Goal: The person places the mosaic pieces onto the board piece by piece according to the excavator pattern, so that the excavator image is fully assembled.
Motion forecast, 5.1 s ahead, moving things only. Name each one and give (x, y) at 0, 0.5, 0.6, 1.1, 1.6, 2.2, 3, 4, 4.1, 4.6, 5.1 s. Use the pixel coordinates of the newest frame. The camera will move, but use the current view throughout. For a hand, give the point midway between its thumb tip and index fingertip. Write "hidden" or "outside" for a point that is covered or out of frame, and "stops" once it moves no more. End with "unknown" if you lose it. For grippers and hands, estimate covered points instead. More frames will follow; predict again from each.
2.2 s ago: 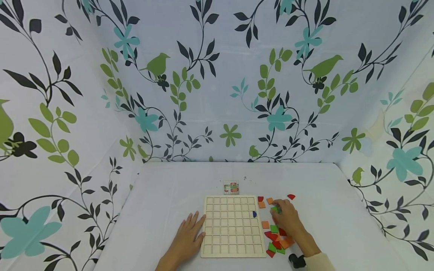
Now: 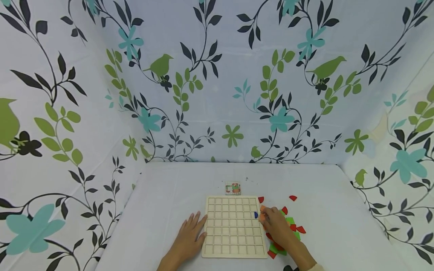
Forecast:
orange square tile: (262, 218) (256, 222) stops
red quarter-circle tile: (261, 199) (261, 199) (261, 199) (261, 199) (261, 199) (261, 199) (264, 197) (264, 199) (266, 202) (271, 206) (261, 223)
right hand: (257, 216) (253, 225) (252, 225) (250, 220) (249, 213) (254, 207) (257, 196) (258, 200) (260, 202) (265, 208) (255, 224)

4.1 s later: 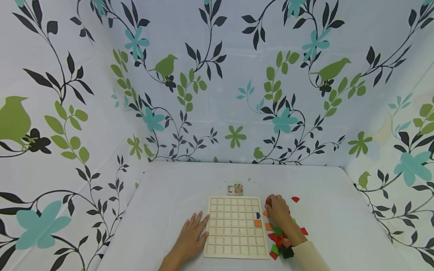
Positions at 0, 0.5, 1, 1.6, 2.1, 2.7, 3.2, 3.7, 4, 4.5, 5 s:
red quarter-circle tile: (269, 202) (274, 207) (263, 224) (259, 230) stops
red quarter-circle tile: (296, 199) (296, 199) (296, 199) (296, 199) (296, 199) (296, 199) (298, 198) (288, 198) (287, 198) (286, 198) (292, 202)
right hand: (263, 203) (267, 208) (258, 224) (254, 235) (253, 235) (269, 216) (295, 198) (284, 197) (283, 199) (277, 197) (285, 200)

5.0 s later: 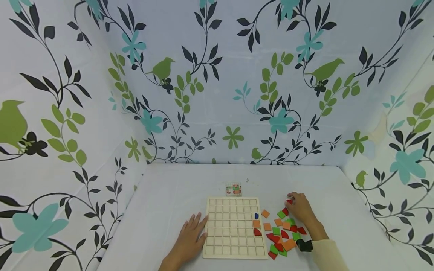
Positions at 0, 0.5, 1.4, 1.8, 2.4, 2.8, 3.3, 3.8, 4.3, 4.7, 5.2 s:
red quarter-circle tile: (290, 202) (290, 202) (287, 221) (264, 237) (259, 241) stops
red quarter-circle tile: (285, 212) (285, 212) (285, 212) (285, 212) (285, 212) (285, 212) (285, 212) (285, 212) (285, 212) (284, 209) (279, 202)
right hand: (283, 200) (284, 202) (281, 221) (258, 239) (253, 244) (253, 242) (255, 241) (255, 241) (282, 214) (282, 211) (274, 203)

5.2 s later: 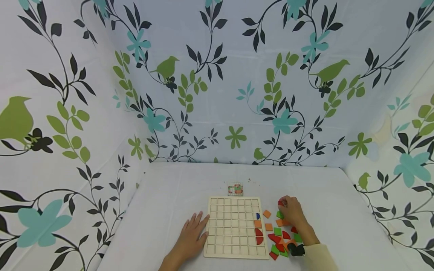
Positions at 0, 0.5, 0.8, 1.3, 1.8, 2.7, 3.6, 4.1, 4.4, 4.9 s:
red quarter-circle tile: (281, 202) (271, 199) (268, 200) (253, 203) (248, 207) stops
green square tile: (280, 215) (280, 215) (280, 215) (280, 215) (280, 215) (280, 213) (278, 207) (273, 204) (267, 202) (265, 205)
right hand: (276, 204) (266, 200) (264, 201) (247, 203) (243, 209) (271, 210) (272, 207) (269, 203) (263, 202) (261, 204)

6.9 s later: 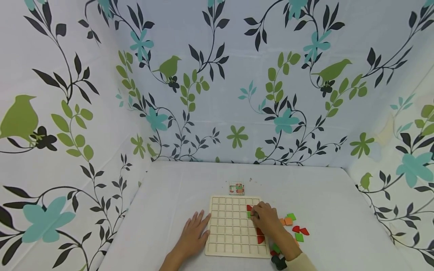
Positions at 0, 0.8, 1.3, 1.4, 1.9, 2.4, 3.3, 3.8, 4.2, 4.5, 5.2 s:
green square tile: (291, 217) (290, 214) (283, 209) (281, 209) (279, 209) (274, 207) (270, 209) (253, 220) (251, 222) stops
right hand: (247, 217) (286, 213) (277, 208) (276, 208) (273, 208) (268, 206) (265, 208) (247, 223) (247, 224) (247, 224) (266, 214)

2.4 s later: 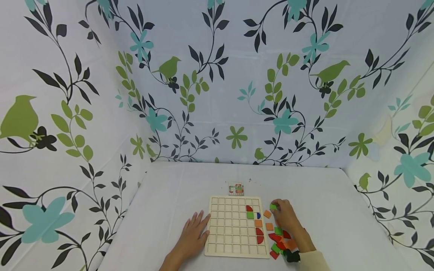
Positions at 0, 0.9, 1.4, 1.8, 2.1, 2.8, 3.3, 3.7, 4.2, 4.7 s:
green square tile: (273, 207) (270, 209) (252, 220) (251, 222) stops
orange quarter-circle tile: (287, 221) (287, 221) (287, 221) (287, 221) (287, 221) (288, 218) (288, 216) (294, 215) (294, 214) (286, 208)
right hand: (268, 206) (265, 209) (246, 223) (246, 225) (246, 224) (265, 214) (280, 214) (286, 215) (288, 213) (281, 207)

